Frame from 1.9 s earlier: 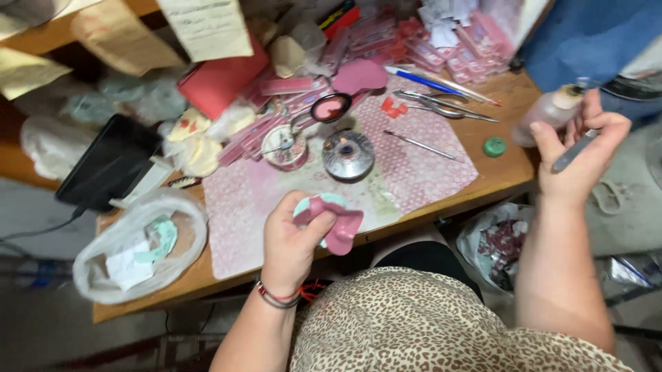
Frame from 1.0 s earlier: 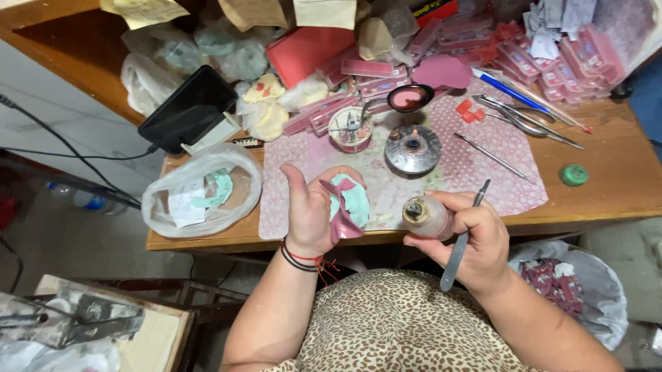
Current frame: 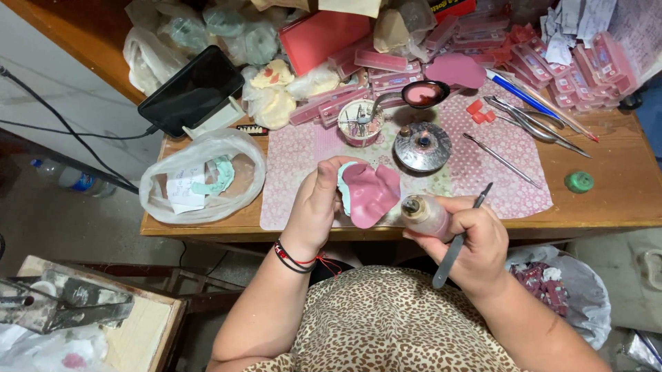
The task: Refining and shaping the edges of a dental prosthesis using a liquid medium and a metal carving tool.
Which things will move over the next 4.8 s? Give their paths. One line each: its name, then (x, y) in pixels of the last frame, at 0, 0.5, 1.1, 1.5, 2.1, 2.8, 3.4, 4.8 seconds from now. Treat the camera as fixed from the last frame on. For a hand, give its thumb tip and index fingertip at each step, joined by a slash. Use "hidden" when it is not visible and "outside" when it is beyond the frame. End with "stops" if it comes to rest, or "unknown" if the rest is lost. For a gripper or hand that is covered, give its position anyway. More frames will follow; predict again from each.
mint dental cast with pink base plate: (368, 192) (371, 194) (392, 203) (408, 213) (406, 228) (379, 206) (381, 209) (372, 218)
plastic alcohol torch bottle: (426, 215) (472, 208) (644, 156) stops
flat-handled metal scalpel: (459, 240) (501, 241) outside (465, 239) (472, 228) (473, 236) (472, 247) (465, 233)
left hand: (315, 161)/(358, 169) (347, 163)/(365, 161) (396, 196)/(388, 183) (415, 211)/(407, 188) (413, 232)/(410, 205) (389, 200)/(386, 184) (389, 205)/(384, 188) (384, 216)/(391, 196)
right hand: (411, 228)/(454, 236) (448, 220)/(496, 226) (640, 168)/outside (417, 227)/(428, 190) (428, 248)/(426, 217) (437, 229)/(440, 217) (422, 234)/(430, 231) (426, 231)/(442, 231)

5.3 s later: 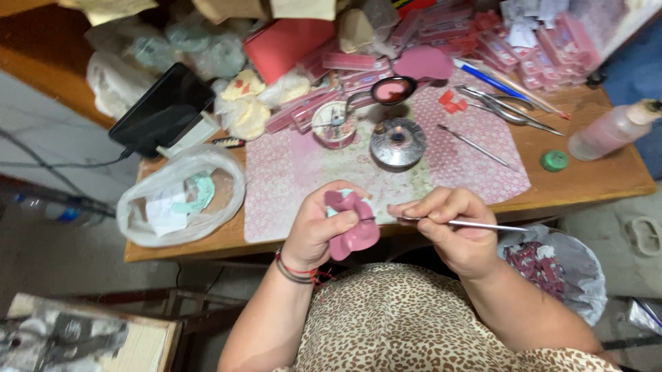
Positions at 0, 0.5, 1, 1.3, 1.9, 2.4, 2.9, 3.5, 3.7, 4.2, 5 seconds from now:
mint dental cast with pink base plate: (351, 222) (346, 191) (352, 177) (350, 179) (351, 189) (369, 197) (370, 200) (370, 203) (370, 203) (364, 207) (357, 204)
plastic alcohol torch bottle: (610, 131) (614, 131) (446, 200) (412, 205) (500, 179) (599, 137) (593, 136) stops
flat-handled metal scalpel: (462, 223) (617, 181) (488, 231) (455, 240) (533, 223) (611, 183) (479, 233) (457, 245) (455, 244) (450, 238) (476, 243)
left hand: (357, 214)/(362, 192) (348, 190)/(345, 168) (344, 186)/(341, 152) (323, 181)/(337, 150) (351, 189)/(340, 157) (373, 194)/(366, 178) (372, 197)/(362, 176) (371, 202)/(361, 179) (370, 202)/(360, 179) (370, 200)/(362, 179) (357, 197)/(355, 184)
right hand: (420, 224)/(437, 224) (590, 142)/(645, 151) (439, 229)/(479, 210) (410, 225)/(452, 217) (481, 196)/(530, 199) (576, 150)/(634, 153) (440, 225)/(440, 209) (403, 234)/(421, 237) (403, 234)/(420, 238) (411, 233)/(426, 234) (432, 231)/(447, 233)

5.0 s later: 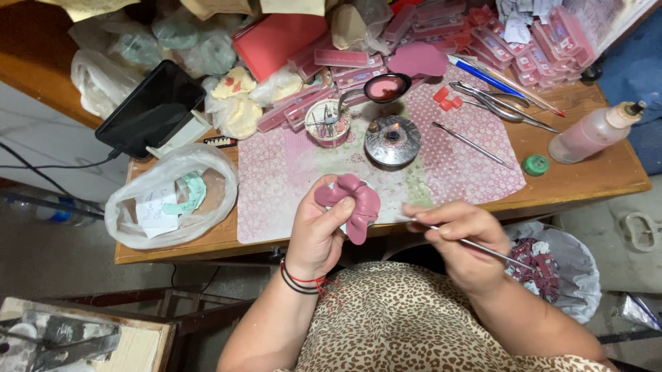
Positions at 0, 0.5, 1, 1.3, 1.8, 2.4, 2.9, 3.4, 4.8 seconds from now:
mint dental cast with pink base plate: (351, 205) (363, 189) (364, 171) (357, 171) (355, 168) (357, 169) (357, 172) (356, 184) (370, 194)
plastic alcohol torch bottle: (591, 134) (592, 135) (488, 173) (498, 150) (483, 169) (415, 199) (423, 200) (507, 175) (583, 137)
flat-handled metal scalpel: (471, 245) (585, 171) (515, 199) (518, 182) (506, 201) (447, 221) (454, 225) (525, 209) (415, 224)
green bottle cap: (535, 164) (535, 164) (458, 198) (473, 132) stops
left hand: (351, 198)/(349, 184) (362, 201)/(358, 163) (353, 190)/(343, 149) (341, 185)/(341, 150) (358, 201)/(335, 148) (366, 212)/(329, 148) (362, 210)/(328, 147) (360, 202)/(332, 152) (368, 201)/(352, 174)
right hand: (427, 232)/(442, 235) (555, 151)/(614, 153) (465, 186)/(514, 188) (476, 166)/(525, 169) (467, 188)/(513, 187) (404, 216)/(447, 217) (415, 214)/(456, 222) (485, 182)/(532, 202) (373, 214)/(385, 191)

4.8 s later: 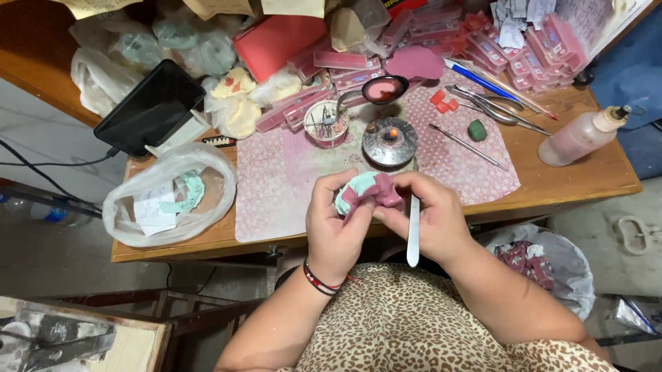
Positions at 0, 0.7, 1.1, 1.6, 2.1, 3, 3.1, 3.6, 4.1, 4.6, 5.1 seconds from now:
mint dental cast with pink base plate: (368, 194) (372, 211) (372, 211) (355, 194) (354, 196) (355, 189) (356, 188) (357, 187) (353, 194) (361, 186) (362, 189)
flat-handled metal scalpel: (414, 224) (436, 221) (434, 221) (487, 214) (447, 252) (445, 243) (446, 243) (444, 242) (443, 248) (445, 245) (436, 245)
left hand: (366, 201)/(351, 174) (370, 211)/(363, 183) (375, 209)/(371, 183) (364, 202)/(350, 172) (356, 201)/(337, 172) (367, 209)/(333, 167) (367, 208)/(332, 166) (371, 208)/(339, 165) (353, 196)/(343, 171) (362, 209)/(349, 162) (364, 215)/(349, 162)
right hand: (372, 215)/(384, 191) (388, 237)/(397, 222) (391, 227)/(397, 217) (469, 190)/(439, 179) (401, 239)/(406, 230) (404, 221)/(410, 217) (405, 221)/(410, 218) (405, 221)/(410, 218) (401, 230)/(415, 232) (416, 230)/(407, 221) (409, 230)/(399, 220)

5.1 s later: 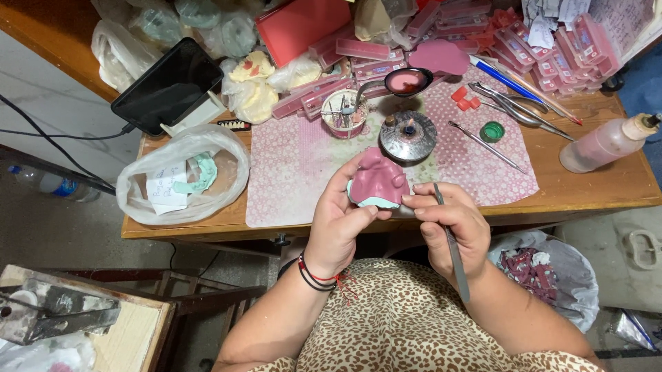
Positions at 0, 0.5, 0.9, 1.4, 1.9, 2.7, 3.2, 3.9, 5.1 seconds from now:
mint dental cast with pink base plate: (379, 181) (366, 193) (363, 199) (364, 194) (362, 191) (365, 190) (366, 193) (360, 197) (366, 205)
flat-handled metal scalpel: (451, 242) (443, 251) (437, 256) (436, 254) (434, 252) (437, 254) (437, 257) (439, 240) (454, 241)
left hand: (378, 207)/(366, 153) (372, 193)/(361, 160) (365, 196)/(359, 168) (368, 197)/(364, 162) (367, 192)/(359, 160) (366, 191)/(358, 162) (367, 192)/(360, 165) (366, 196)/(361, 170) (370, 201)/(372, 181)
right hand: (424, 224)/(413, 214) (409, 233)/(401, 223) (401, 239)/(395, 230) (401, 234)/(395, 225) (400, 234)/(394, 225) (396, 235)/(406, 232) (392, 231)/(408, 237) (394, 229)/(410, 232) (415, 237)/(432, 239)

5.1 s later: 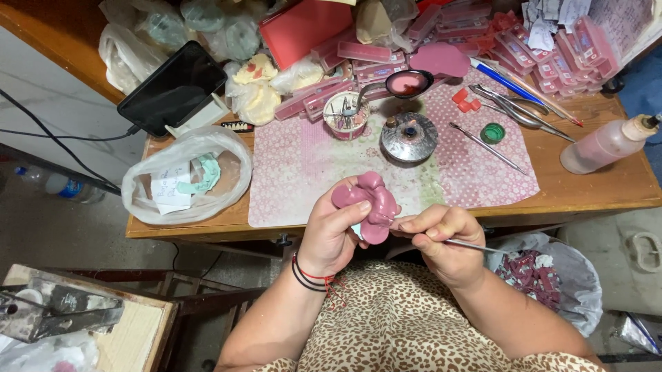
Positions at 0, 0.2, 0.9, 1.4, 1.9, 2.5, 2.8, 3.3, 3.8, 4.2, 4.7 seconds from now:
mint dental cast with pink base plate: (367, 206) (362, 200) (383, 196) (371, 188) (361, 199) (380, 207) (380, 212) (379, 216) (384, 218) (384, 224) (383, 225)
plastic alcohol torch bottle: (606, 144) (606, 144) (601, 143) (522, 170) (480, 166) stops
flat-handled metal scalpel: (455, 241) (472, 240) (602, 179) (535, 209) (498, 199) (442, 252) (432, 238) (423, 237) (422, 251) (429, 261) (430, 262)
left hand: (371, 201)/(373, 181) (363, 196)/(361, 176) (373, 201)/(374, 174) (368, 198)/(362, 159) (369, 201)/(354, 169) (372, 214)/(374, 181) (371, 215)/(381, 183) (374, 220)/(383, 191) (370, 215)/(377, 213) (387, 234)/(378, 235) (376, 232)/(372, 242)
right hand: (416, 237)/(432, 239) (426, 225)/(444, 226) (578, 147)/(626, 161) (496, 185)/(549, 189) (458, 180)/(505, 185) (399, 232)/(435, 230) (395, 222)/(426, 229) (389, 217)/(418, 224) (385, 221)/(417, 240) (394, 228)/(422, 256) (397, 232)/(421, 255)

